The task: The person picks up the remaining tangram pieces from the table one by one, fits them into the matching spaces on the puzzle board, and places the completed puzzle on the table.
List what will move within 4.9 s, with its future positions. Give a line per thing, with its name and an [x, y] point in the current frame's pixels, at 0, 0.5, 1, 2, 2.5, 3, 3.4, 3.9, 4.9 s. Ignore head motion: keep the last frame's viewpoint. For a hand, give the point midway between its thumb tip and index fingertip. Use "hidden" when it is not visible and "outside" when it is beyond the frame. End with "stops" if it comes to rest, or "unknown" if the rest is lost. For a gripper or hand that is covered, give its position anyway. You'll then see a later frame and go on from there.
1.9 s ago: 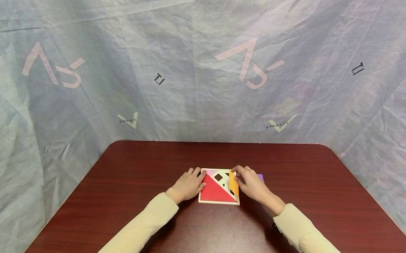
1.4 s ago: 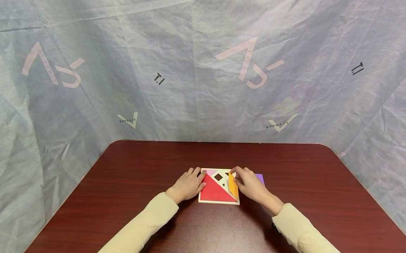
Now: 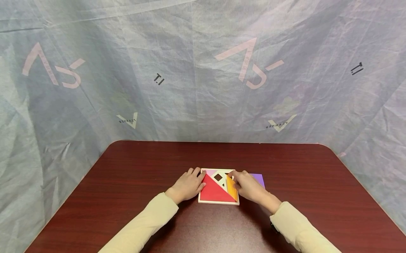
right hand: [232, 181] [233, 183] [234, 188] [241, 182] [249, 184] [252, 189] stops

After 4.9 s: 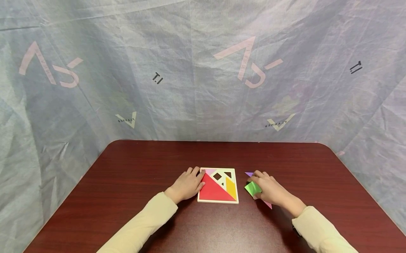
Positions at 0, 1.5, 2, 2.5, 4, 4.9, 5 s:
green square tangram piece: [252, 188] [253, 189] [252, 189] [251, 188] [236, 180] [226, 175] [225, 175]
right hand: [252, 190] [253, 188] [253, 183] [252, 181] [237, 173] [227, 168] [226, 168]

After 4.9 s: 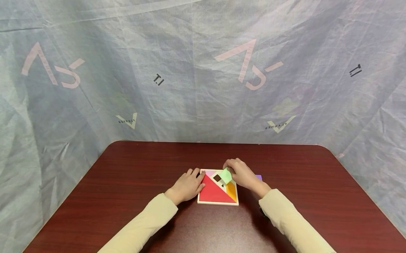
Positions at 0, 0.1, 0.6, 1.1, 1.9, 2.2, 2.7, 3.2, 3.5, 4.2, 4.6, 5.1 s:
green square tangram piece: [226, 176] [225, 176] [221, 175] [218, 177] stops
right hand: [227, 170] [226, 169] [222, 168] [219, 170] [215, 172] [215, 172] [215, 174] [215, 175] [216, 175] [218, 178] [219, 176] [225, 175]

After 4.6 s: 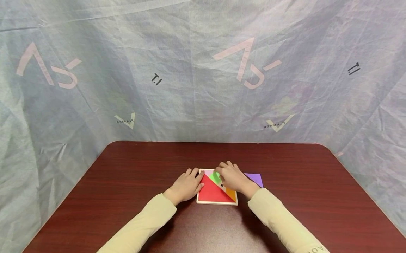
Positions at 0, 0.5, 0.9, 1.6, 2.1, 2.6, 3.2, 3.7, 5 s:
right hand: [218, 176] [224, 174] [232, 174] [243, 177] [250, 183] [257, 190] [264, 196] [265, 199] [266, 201]

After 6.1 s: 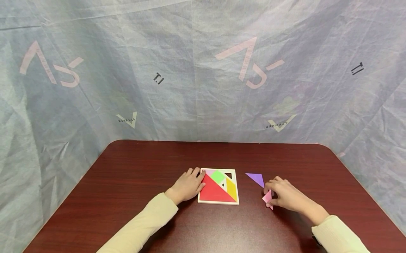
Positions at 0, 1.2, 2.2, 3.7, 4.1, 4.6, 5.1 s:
small pink triangle tangram piece: [268, 199] [269, 196] [257, 189] [234, 183] [227, 183] [224, 184] [224, 184]
right hand: [268, 202] [266, 196] [258, 185] [234, 178] [228, 179] [225, 179] [224, 181]

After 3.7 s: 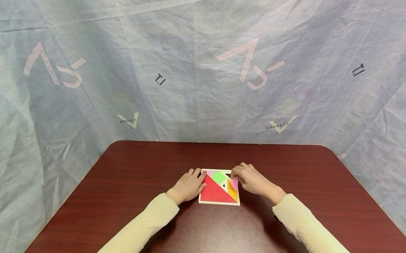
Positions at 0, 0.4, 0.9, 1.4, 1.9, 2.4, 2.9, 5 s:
small pink triangle tangram piece: [235, 183] [228, 184] [225, 185] stops
right hand: [235, 179] [229, 180] [226, 180] [225, 181] [224, 183] [224, 185] [224, 185] [248, 178]

